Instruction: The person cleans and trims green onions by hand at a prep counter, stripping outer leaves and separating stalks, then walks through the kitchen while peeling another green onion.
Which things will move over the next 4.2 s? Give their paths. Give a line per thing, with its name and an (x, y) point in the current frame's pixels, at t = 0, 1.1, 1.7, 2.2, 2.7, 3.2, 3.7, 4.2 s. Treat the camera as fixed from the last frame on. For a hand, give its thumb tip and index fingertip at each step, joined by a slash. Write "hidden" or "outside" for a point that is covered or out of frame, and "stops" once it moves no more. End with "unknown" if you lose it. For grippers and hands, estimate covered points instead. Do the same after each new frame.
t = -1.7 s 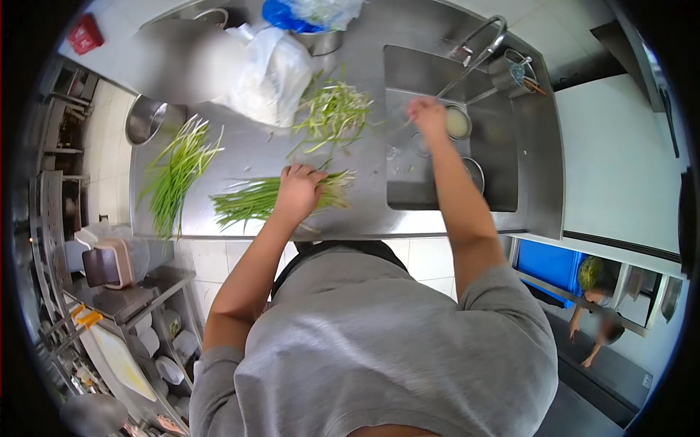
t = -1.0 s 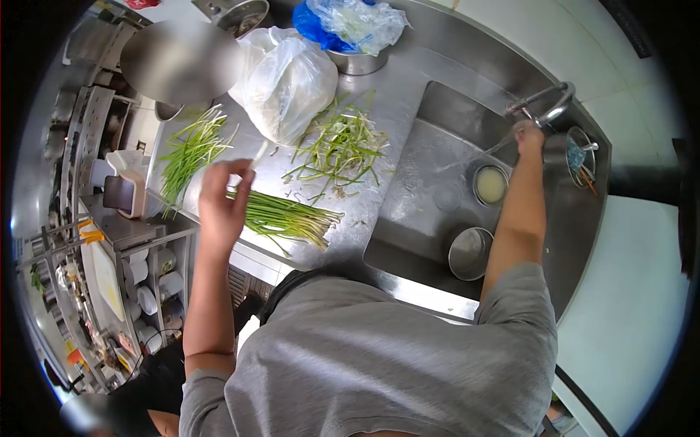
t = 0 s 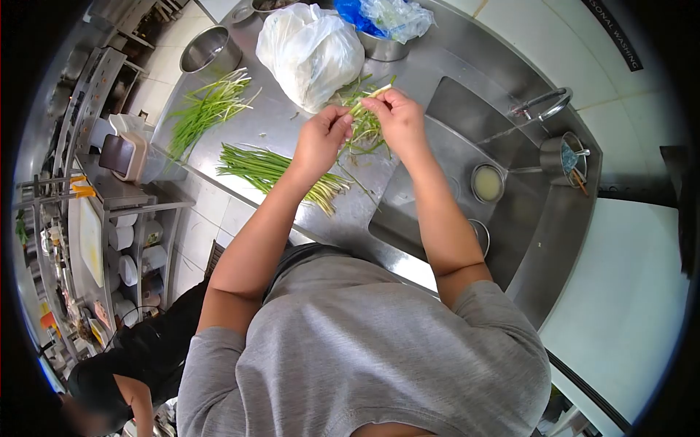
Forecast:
single green onion: (355, 107) (341, 102) (319, 118) (291, 110) (293, 98) (309, 106) (297, 95) (300, 100)
left hand: (349, 118)/(352, 118) (336, 113)/(337, 115) (311, 125)/(309, 124) (278, 113)/(278, 113) (281, 107)/(285, 109) (302, 114)/(302, 119) (280, 114)/(291, 114) (283, 124)/(289, 118)
right hand: (367, 101)/(371, 104) (359, 96)/(359, 93) (331, 119)/(334, 109) (364, 120)/(371, 121) (339, 119)/(344, 116) (335, 85)/(334, 83) (372, 45)/(377, 44) (317, 72)/(320, 66)

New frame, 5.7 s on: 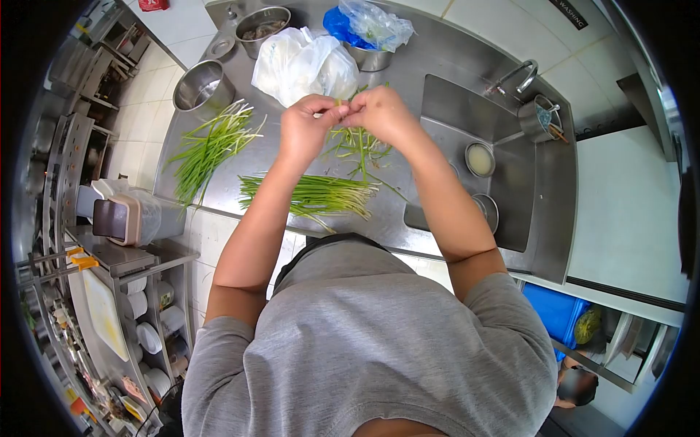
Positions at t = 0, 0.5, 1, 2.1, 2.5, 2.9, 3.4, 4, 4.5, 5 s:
single green onion: (341, 105) (305, 102) (288, 123) hidden hidden hidden hidden hidden hidden hidden
single green onion: hidden hidden hidden hidden hidden hidden hidden (357, 177) (363, 151) (345, 150)
left hand: (343, 107)/(339, 104) (281, 81)/(285, 80) (270, 99)/(276, 103) (361, 92)/(352, 79) (310, 131)/(305, 115) (334, 193)/(335, 176) (335, 207)/(337, 181) (352, 184)/(351, 175) (360, 158)/(359, 164) (340, 157)/(338, 163)
right hand: (347, 123)/(351, 116) (339, 145)/(341, 142) (368, 124)/(368, 122) (377, 90)/(381, 88) (394, 117)/(402, 109) (386, 160)/(388, 158) (362, 147)/(361, 144) (372, 181)/(372, 176) (367, 150)/(367, 151) (403, 110)/(401, 113)

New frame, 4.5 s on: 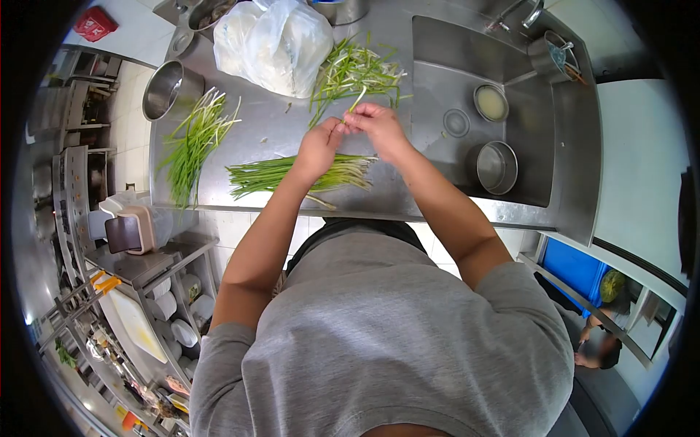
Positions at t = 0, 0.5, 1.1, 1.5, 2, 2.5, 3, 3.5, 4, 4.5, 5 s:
single green onion: (345, 118) (323, 121) (319, 129) (295, 139) (309, 138) (294, 133) (314, 119) (314, 124) (310, 115) (243, 105) (168, 148)
left hand: (342, 127)/(343, 133) (318, 131)/(318, 137) (312, 134)/(313, 140) (286, 147)/(287, 154) (298, 144)/(297, 150) (284, 142)/(285, 150) (304, 125)/(314, 132) (302, 130)/(303, 135) (306, 115)/(316, 123) (169, 101)/(175, 96) (134, 136)/(138, 131)
right hand: (349, 116)/(349, 118) (381, 63)/(378, 67) (330, 130)/(325, 125) (376, 75)/(369, 67) (333, 131)/(328, 126) (379, 72)/(369, 59) (333, 117)/(330, 106) (331, 99)/(325, 93) (313, 102)/(311, 98) (322, 123)/(316, 120) (367, 68)/(360, 60)

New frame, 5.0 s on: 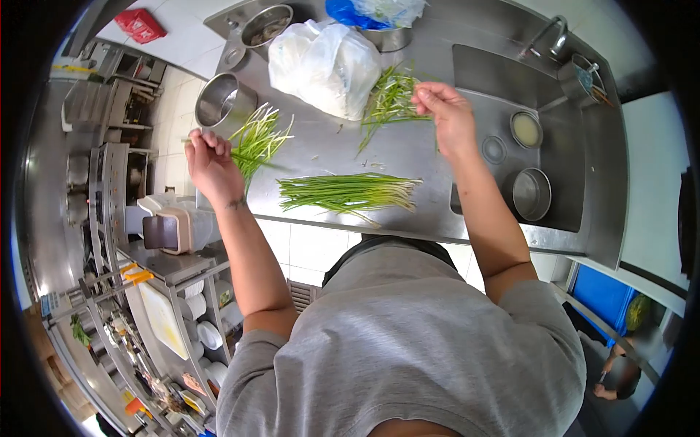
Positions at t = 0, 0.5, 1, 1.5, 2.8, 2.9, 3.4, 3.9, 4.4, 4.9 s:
small bunch of green onions: hidden hidden hidden hidden hidden hidden (384, 174) (389, 146) (378, 148) (353, 145)
left hand: (198, 136)/(203, 133) (307, 158)/(303, 143) (298, 272)/(311, 253) (249, 289)/(256, 277) (302, 206)/(313, 181) (320, 163)/(330, 154) (388, 178)/(388, 170) (383, 147)/(382, 151) (381, 148)/(373, 146) (353, 144)/(349, 142)
right hand: (418, 97)/(412, 89) (400, 144)/(397, 139) (409, 187)/(409, 180) (398, 180)/(397, 172) (408, 177)/(405, 167) (407, 186)/(406, 178) (409, 174)/(407, 168) (400, 143)/(397, 141) (392, 149)/(395, 145) (418, 108)/(426, 88)

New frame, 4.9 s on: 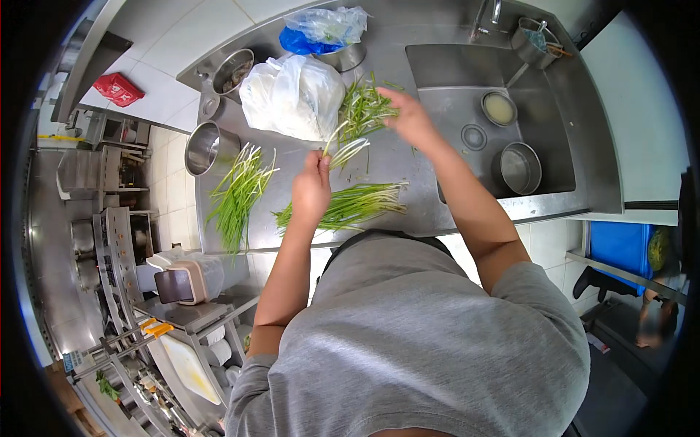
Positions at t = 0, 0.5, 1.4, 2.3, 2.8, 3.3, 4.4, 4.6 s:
small bunch of green onions: (328, 161) (333, 147) (327, 141) (327, 145) (329, 146) (316, 148) (354, 96) (403, 50)
left hand: (328, 159)/(324, 158) (329, 149)/(323, 144) (318, 144)/(311, 139) (320, 147)/(314, 141) (333, 156)/(329, 155) (313, 153)/(313, 144) (334, 152)/(336, 149) (293, 169)/(297, 169)
right hand: (379, 113)/(382, 92) (339, 144)/(337, 147) (358, 107)/(359, 111) (372, 83)/(372, 89) (343, 150)/(343, 142) (387, 102)/(380, 89) (373, 38)/(373, 43) (429, 7)/(422, 9)

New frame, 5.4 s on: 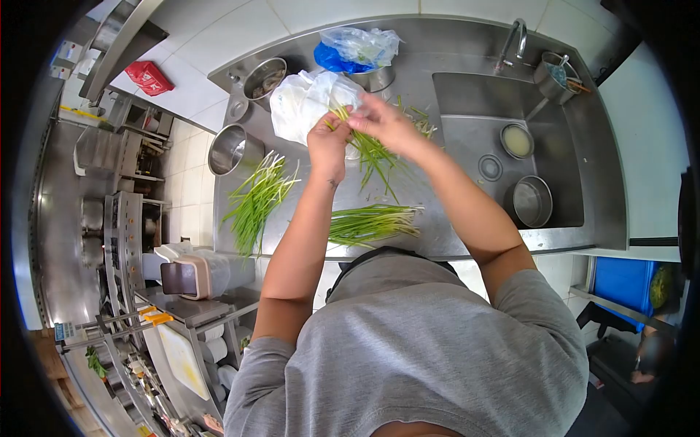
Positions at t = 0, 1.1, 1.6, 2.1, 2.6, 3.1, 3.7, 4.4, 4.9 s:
small bunch of green onions: (359, 137) (296, 151) (295, 146) (299, 146) (302, 154) (301, 153) (299, 154) (297, 151) (298, 160)
left hand: (352, 121)/(347, 109) (229, 147)/(230, 142) (231, 147)/(231, 144) (239, 149)/(239, 143) (244, 147)/(244, 143) (241, 147)/(243, 143) (234, 151)/(234, 145) stops
right hand: (355, 112)/(356, 102) (408, 111)/(404, 108) (380, 138)/(377, 132) (355, 147)/(350, 136) (367, 147)/(359, 147) (363, 147)/(356, 137) (370, 153)/(364, 135) (364, 158)/(364, 152) (398, 113)/(396, 112)

